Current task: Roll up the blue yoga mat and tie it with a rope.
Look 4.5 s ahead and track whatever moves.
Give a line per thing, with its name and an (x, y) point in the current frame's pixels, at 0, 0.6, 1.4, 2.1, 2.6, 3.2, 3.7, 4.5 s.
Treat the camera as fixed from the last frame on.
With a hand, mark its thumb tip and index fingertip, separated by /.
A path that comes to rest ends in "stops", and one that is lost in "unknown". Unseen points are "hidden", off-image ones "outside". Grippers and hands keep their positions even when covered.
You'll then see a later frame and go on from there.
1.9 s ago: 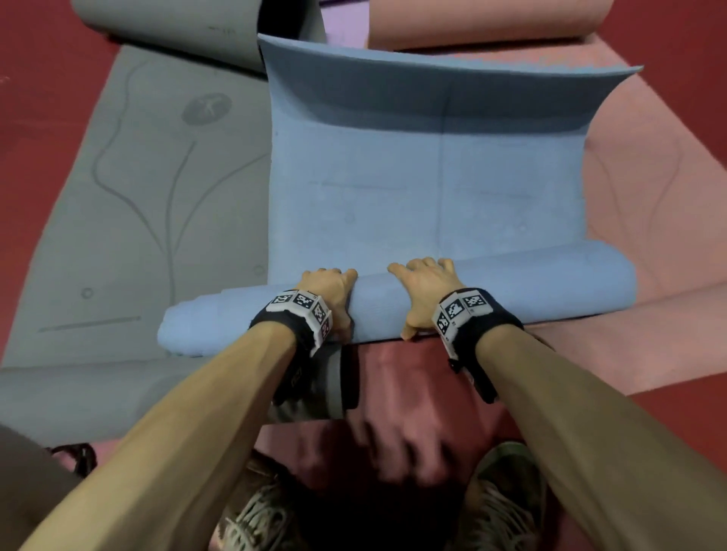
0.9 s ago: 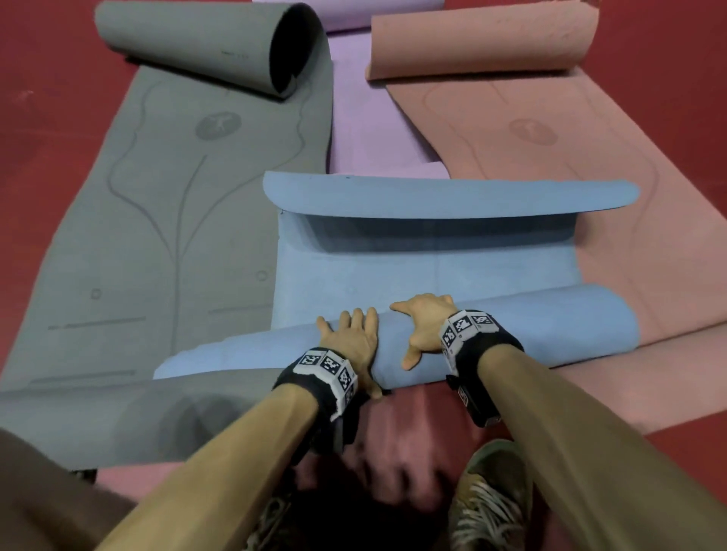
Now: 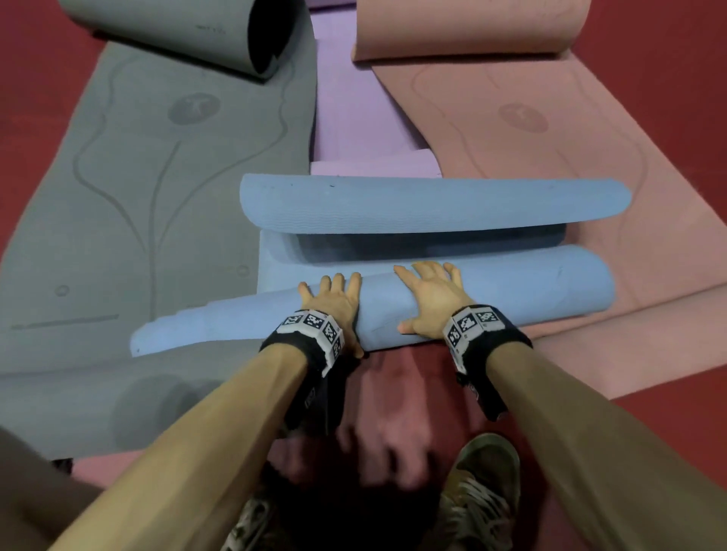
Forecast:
blue yoga mat: (403, 273) (396, 302) (389, 307) (384, 313) (384, 303) (381, 322) (381, 316) (379, 329)
left hand: (362, 359)/(353, 279) (342, 372)/(347, 310) (355, 365)/(352, 305) (345, 355)/(355, 319) (369, 361)/(364, 279) (360, 357)/(364, 314) (368, 365)/(365, 283) (381, 372)/(366, 295)
right hand: (398, 333)/(398, 264) (401, 368)/(390, 303) (419, 355)/(411, 294) (415, 368)/(402, 282) (412, 345)/(398, 273) (414, 355)/(396, 294) (407, 331)/(409, 275) (427, 355)/(411, 282)

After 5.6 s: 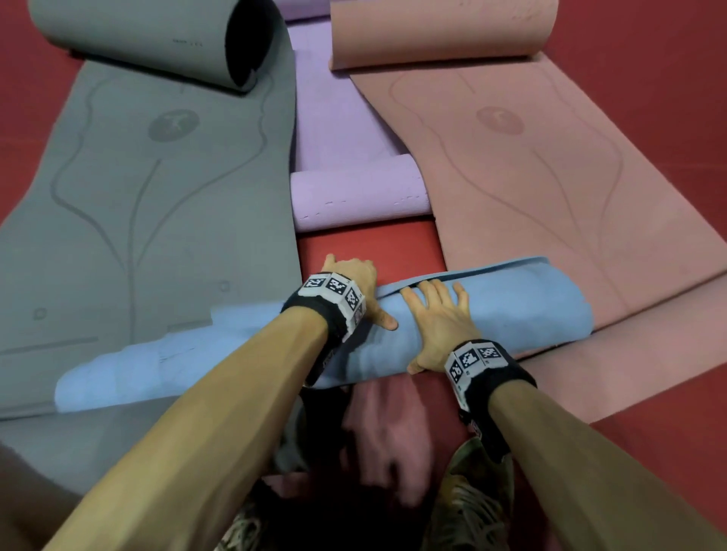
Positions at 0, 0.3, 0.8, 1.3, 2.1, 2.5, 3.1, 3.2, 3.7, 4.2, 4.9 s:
blue yoga mat: (358, 339) (354, 346) (362, 288) (181, 20) hidden hidden outside outside outside hidden outside
left hand: (397, 326)/(363, 283) (394, 350)/(365, 303) (378, 318)/(345, 257) (199, 165)/(110, 95) outside unknown
right hand: (409, 372)/(405, 293) (410, 375)/(411, 297) (400, 315)/(456, 240) (261, 48)/outside unknown

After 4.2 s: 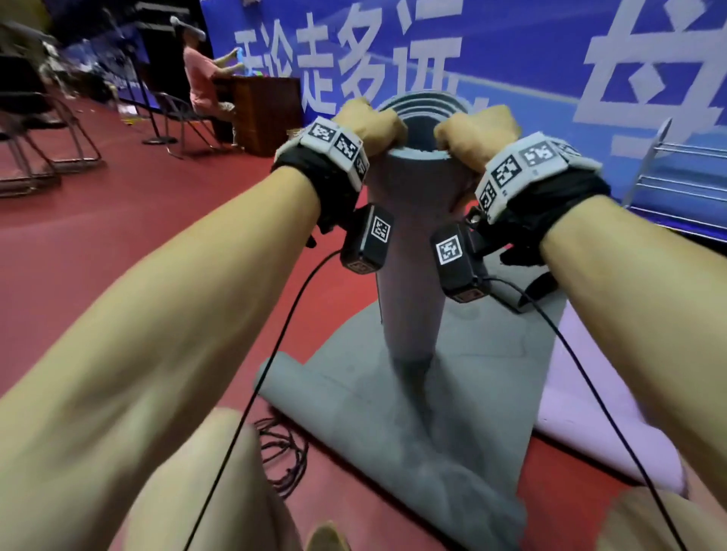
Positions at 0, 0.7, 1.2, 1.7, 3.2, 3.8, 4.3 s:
blue yoga mat: (415, 233) (291, 281) (290, 323) (288, 322) (248, 296) (265, 282) (290, 257)
black rope loop: hidden (261, 449) (261, 449) (256, 449) (248, 241) (273, 229) (284, 236)
left hand: (401, 135)/(380, 129) (277, 283)/(262, 277) (246, 403)/(247, 400) (240, 438)/(233, 443) (259, 247)/(259, 244) (280, 236)/(278, 229) (258, 250)/(257, 274)
right hand: (442, 138)/(449, 136) (309, 292)/(311, 262) (312, 359)/(316, 328) (308, 352)/(313, 322) (273, 267)/(284, 217) (285, 244)/(269, 217) (323, 220)/(330, 208)

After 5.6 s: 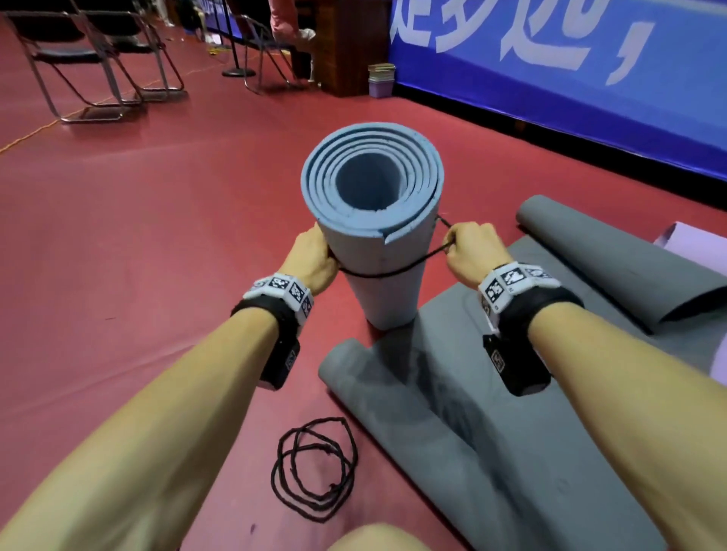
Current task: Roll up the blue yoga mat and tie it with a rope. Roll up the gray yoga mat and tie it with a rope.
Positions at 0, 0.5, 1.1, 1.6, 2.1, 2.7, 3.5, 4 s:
blue yoga mat: (378, 233) (390, 251) (330, 335) (258, 365) (243, 416) (258, 378) stops
gray yoga mat: (557, 398) (557, 398) (557, 398) (557, 398) (557, 398) (557, 398) (569, 392) (577, 403)
black rope loop: (389, 274) (391, 320) (350, 256) (275, 338) (252, 397) (216, 398) stops
left hand: (325, 249)/(335, 245) (342, 295)/(343, 294) (326, 278)/(326, 283) (252, 344)/(242, 332) (226, 381)/(208, 395) (331, 354)/(324, 355) (441, 387)/(439, 378) (456, 460)/(450, 451)
right hand: (458, 248)/(445, 252) (434, 297)/(437, 295) (358, 289)/(362, 289) (269, 388)/(295, 344) (261, 449)/(270, 399) (398, 413)/(387, 391) (454, 512)/(472, 486) (475, 514)/(484, 468)

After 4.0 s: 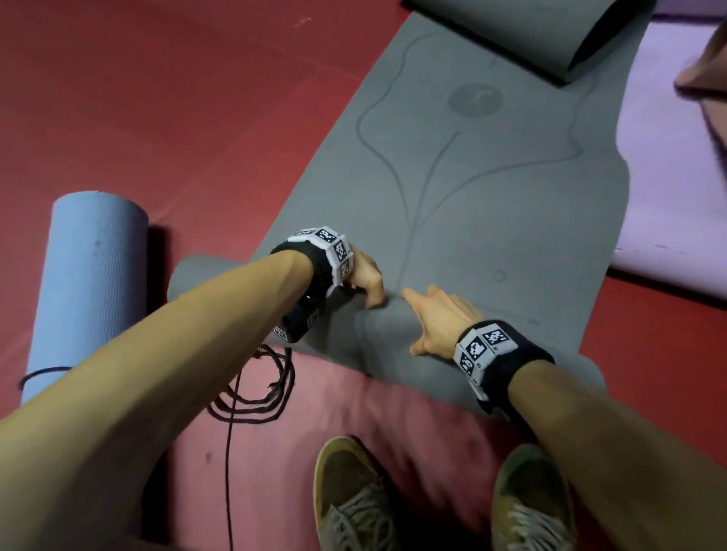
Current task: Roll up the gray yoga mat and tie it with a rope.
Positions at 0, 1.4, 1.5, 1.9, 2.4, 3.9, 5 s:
gray yoga mat: (454, 187) (494, 231) (493, 231) (483, 240) (492, 253) (486, 245) (483, 232)
left hand: (371, 315)/(374, 304) (418, 389)/(409, 360) (413, 392)/(406, 374) (433, 426)/(436, 397) (441, 449)/(461, 405) (430, 417)/(442, 367) (395, 383)/(410, 340)
right hand: (411, 351)/(411, 305) (498, 428)/(498, 378) (500, 432)/(497, 395) (506, 439)/(496, 412) (498, 455)/(507, 436) (495, 431)/(491, 399) (527, 402)/(508, 352)

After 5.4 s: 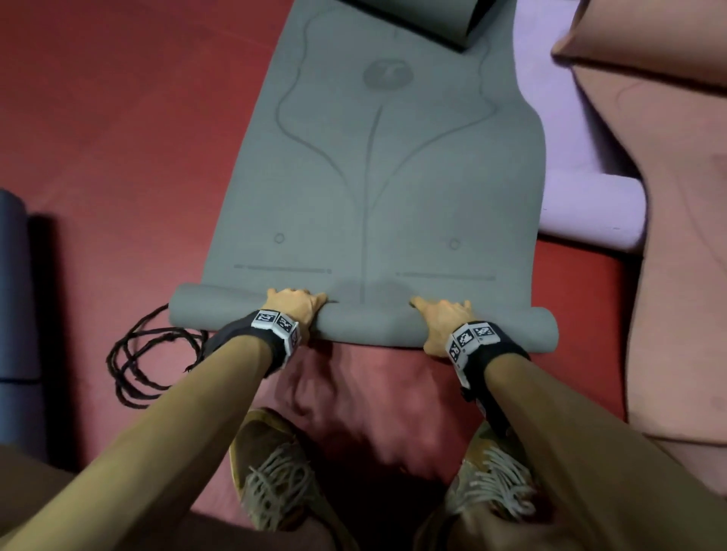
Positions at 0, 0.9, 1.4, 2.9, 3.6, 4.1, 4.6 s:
gray yoga mat: (378, 176) (368, 182) (370, 186) (371, 170) (370, 172) (363, 171) (362, 170)
left hand: (310, 333)/(325, 303) (317, 357)/(332, 319) (326, 347)/(331, 303) (317, 337)/(318, 296) (313, 335)/(320, 315) (316, 337)/(326, 300) (312, 325)/(319, 287)
right hand: (435, 340)/(417, 307) (433, 365)/(420, 309) (428, 340)/(417, 311) (432, 334)/(410, 302) (433, 335)/(411, 310) (429, 353)/(412, 300) (420, 337)/(406, 286)

